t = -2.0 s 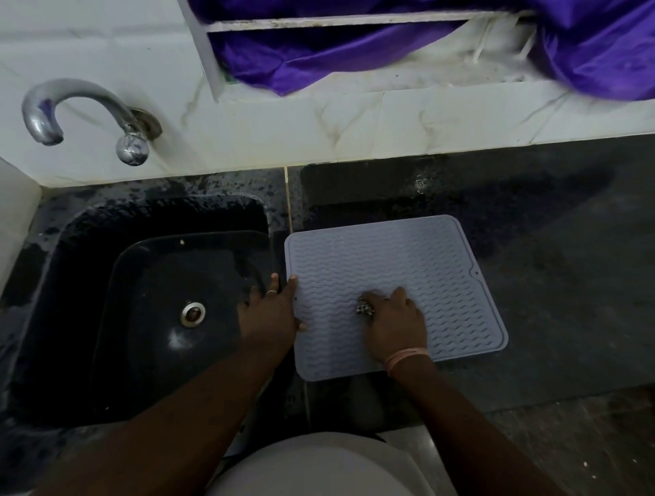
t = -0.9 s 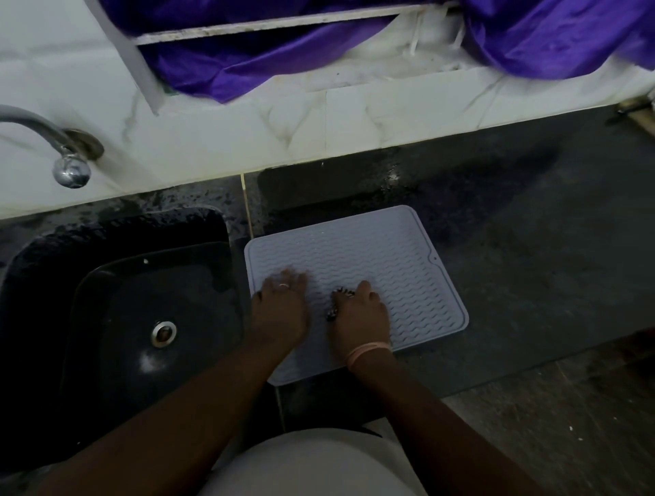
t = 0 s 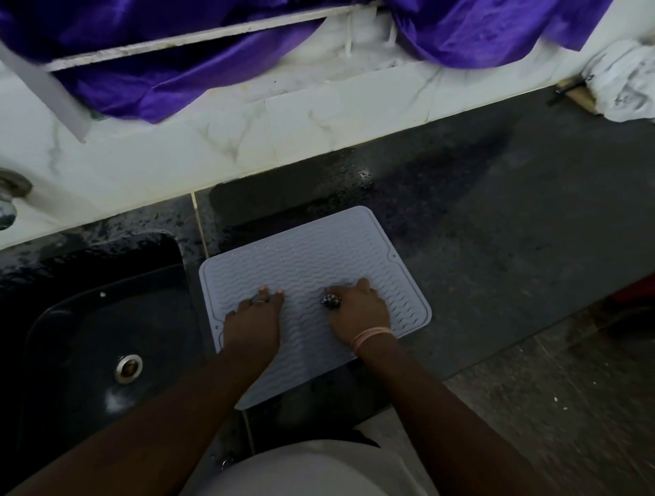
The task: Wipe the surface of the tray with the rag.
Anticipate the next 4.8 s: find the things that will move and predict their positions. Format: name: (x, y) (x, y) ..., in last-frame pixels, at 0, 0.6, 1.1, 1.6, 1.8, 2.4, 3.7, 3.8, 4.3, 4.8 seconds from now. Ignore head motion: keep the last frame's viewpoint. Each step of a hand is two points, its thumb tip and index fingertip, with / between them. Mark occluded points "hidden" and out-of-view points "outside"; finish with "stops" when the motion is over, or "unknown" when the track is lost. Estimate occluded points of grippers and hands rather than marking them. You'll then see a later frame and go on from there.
black-and-white checkered rag: (332, 300) (391, 270) (358, 300) (269, 342) (208, 370) (229, 351) (345, 292) (311, 312) (397, 275) (401, 279)
left hand: (276, 331)/(278, 288) (277, 339)/(273, 291) (223, 359)/(226, 315) (223, 357)/(225, 316) (211, 342)/(221, 314) (220, 343)/(223, 313) (225, 337)/(227, 340) (228, 339)/(229, 342) (225, 339)/(228, 342) (223, 347)/(222, 331)
right hand: (333, 306)/(329, 290) (391, 275)/(392, 274) (360, 283)/(363, 291) (262, 333)/(277, 329) (199, 369)/(208, 360) (228, 364)/(240, 347) (346, 293)/(353, 295) (312, 312)/(320, 311) (391, 275)/(398, 274) (394, 283)/(397, 287)

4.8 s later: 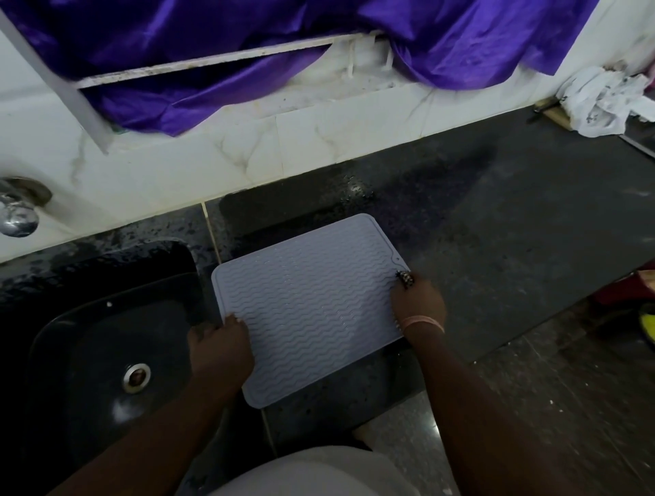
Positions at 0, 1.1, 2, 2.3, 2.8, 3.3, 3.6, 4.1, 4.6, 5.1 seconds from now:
black-and-white checkered rag: (405, 279) (237, 364) (262, 354) (369, 300) (338, 312) (397, 281) (401, 288) (337, 322) (238, 371) (321, 323)
left hand: (239, 349)/(236, 333) (231, 342)/(238, 314) (239, 351)/(232, 322) (237, 346)/(230, 323) (240, 348)/(233, 328) (244, 349)/(234, 318) (245, 360)/(239, 318) (237, 358)/(237, 317) (232, 350)/(238, 318) (241, 330)/(226, 321)
right hand: (400, 283)/(402, 288) (229, 369)/(230, 360) (261, 361)/(269, 349) (366, 302)/(367, 296) (342, 313)/(348, 310) (396, 285)/(401, 282) (395, 289)/(400, 290) (332, 318)/(341, 320) (228, 378)/(234, 364) (320, 324)/(326, 319)

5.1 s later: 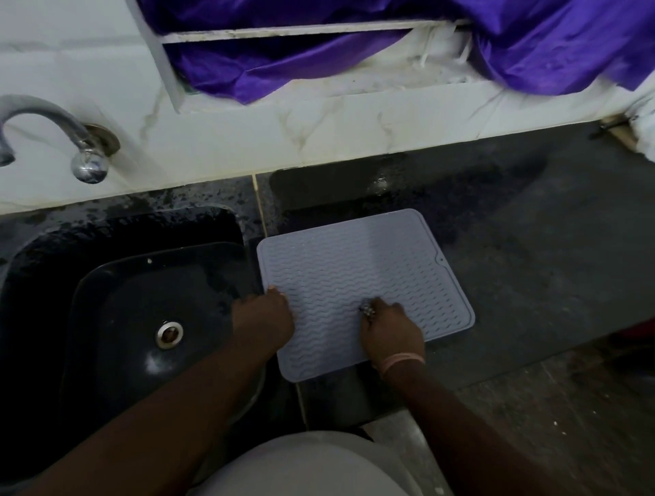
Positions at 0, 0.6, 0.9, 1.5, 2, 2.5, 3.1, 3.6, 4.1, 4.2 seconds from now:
black-and-white checkered rag: (367, 311) (437, 295) (456, 292) (419, 320) (291, 356) (326, 341) (305, 348) (322, 335) (345, 338) (358, 330)
left hand: (291, 304)/(272, 294) (318, 331)/(281, 292) (317, 328)/(289, 296) (286, 347)/(282, 311) (275, 337)/(279, 311) (284, 340)/(280, 318) (277, 333)/(278, 321) (276, 349)/(278, 346) (299, 352)/(298, 312) (299, 349)/(297, 314)
right hand: (367, 312)/(372, 308) (437, 294)/(436, 292) (455, 291)/(457, 292) (418, 315)/(417, 322) (286, 358)/(288, 344) (321, 349)/(324, 334) (304, 354)/(308, 338) (318, 346)/(318, 329) (347, 342)/(352, 326) (358, 335)/(359, 320)

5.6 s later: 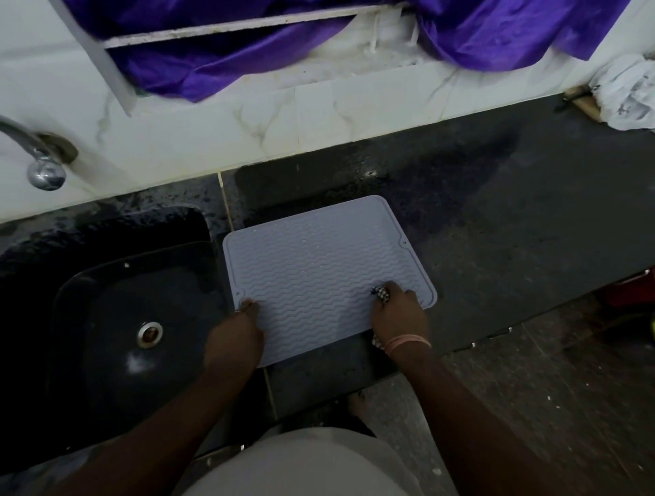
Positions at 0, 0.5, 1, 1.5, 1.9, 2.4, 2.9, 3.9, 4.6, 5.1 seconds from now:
black-and-white checkered rag: (381, 296) (266, 340) (303, 321) (263, 338) (352, 305) (349, 304) (358, 303) (321, 321) (358, 306) (304, 333)
left hand: (258, 329)/(253, 300) (246, 316)/(247, 302) (242, 319)/(246, 309) (246, 322)/(247, 320) (238, 348)/(242, 342) (252, 341)/(260, 341) (252, 334)/(248, 303) (245, 346)/(250, 317) (252, 350)/(250, 319) (256, 351)/(251, 319)
right hand: (380, 300)/(385, 294) (261, 345)/(269, 333) (298, 326)/(298, 318) (254, 347)/(260, 332) (349, 311)/(348, 303) (346, 308)/(347, 300) (356, 305)/(362, 299) (322, 324)/(329, 323) (360, 310)/(360, 307) (306, 343)/(303, 330)

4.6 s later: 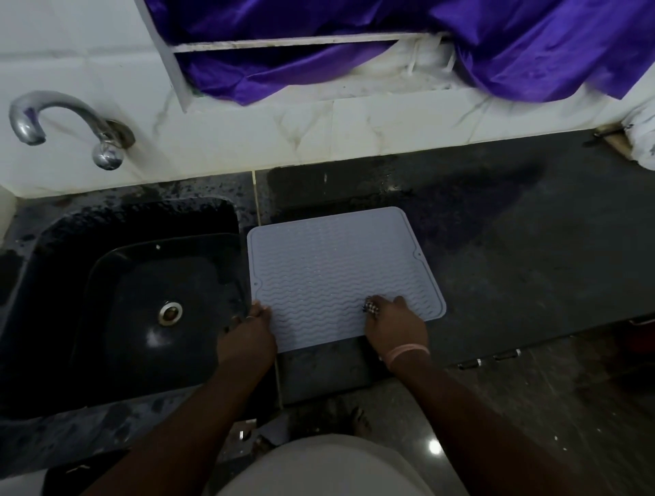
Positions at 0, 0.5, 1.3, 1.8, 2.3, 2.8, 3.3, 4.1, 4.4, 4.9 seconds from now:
black-and-white checkered rag: (370, 308) (317, 325) (350, 317) (435, 296) (376, 331) (256, 354) (327, 337) (274, 331) (342, 321) (323, 327)
left hand: (267, 335)/(268, 307) (271, 337)/(269, 307) (270, 341)/(270, 310) (268, 342)/(267, 310) (263, 346)/(265, 314) (256, 343)/(263, 314) (256, 344)/(261, 312) (258, 338)/(260, 314) (257, 335)/(258, 316) (296, 341)/(297, 315)
right hand: (372, 311)/(372, 309) (318, 335)/(317, 323) (356, 320)/(356, 316) (434, 300)/(438, 304) (376, 308)/(377, 322) (254, 351)/(255, 353) (326, 344)/(327, 327) (283, 350)/(276, 337) (353, 334)/(349, 321) (335, 352)/(333, 346)

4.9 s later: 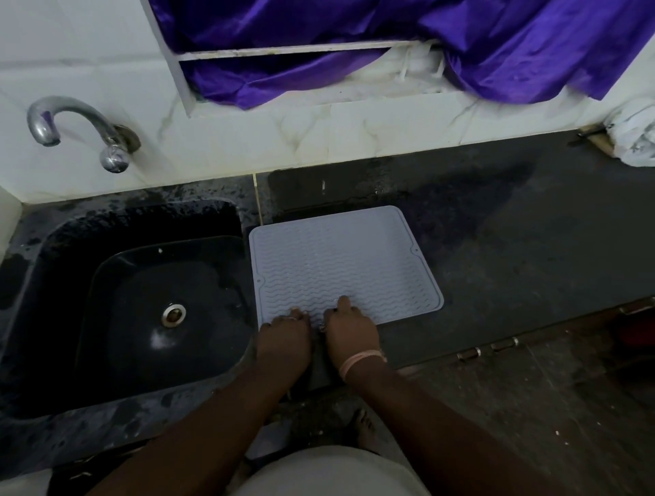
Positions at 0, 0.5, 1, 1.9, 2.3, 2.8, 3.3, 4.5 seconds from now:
black-and-white checkered rag: (327, 320) (399, 305) (423, 301) (337, 335) (287, 339) (289, 340) (316, 336) (409, 311)
left hand: (302, 333)/(302, 309) (298, 362)/(303, 344) (296, 335)/(307, 305) (258, 338)/(269, 321) (257, 341)/(266, 327) (255, 333)/(259, 324) (251, 338)/(256, 334) (259, 328)/(261, 327)
right hand: (340, 344)/(338, 338) (415, 321)/(412, 317) (428, 304)/(431, 306) (341, 324)/(348, 318) (291, 332)/(298, 328) (302, 341)/(297, 335) (323, 344)/(329, 326) (410, 299)/(419, 307)

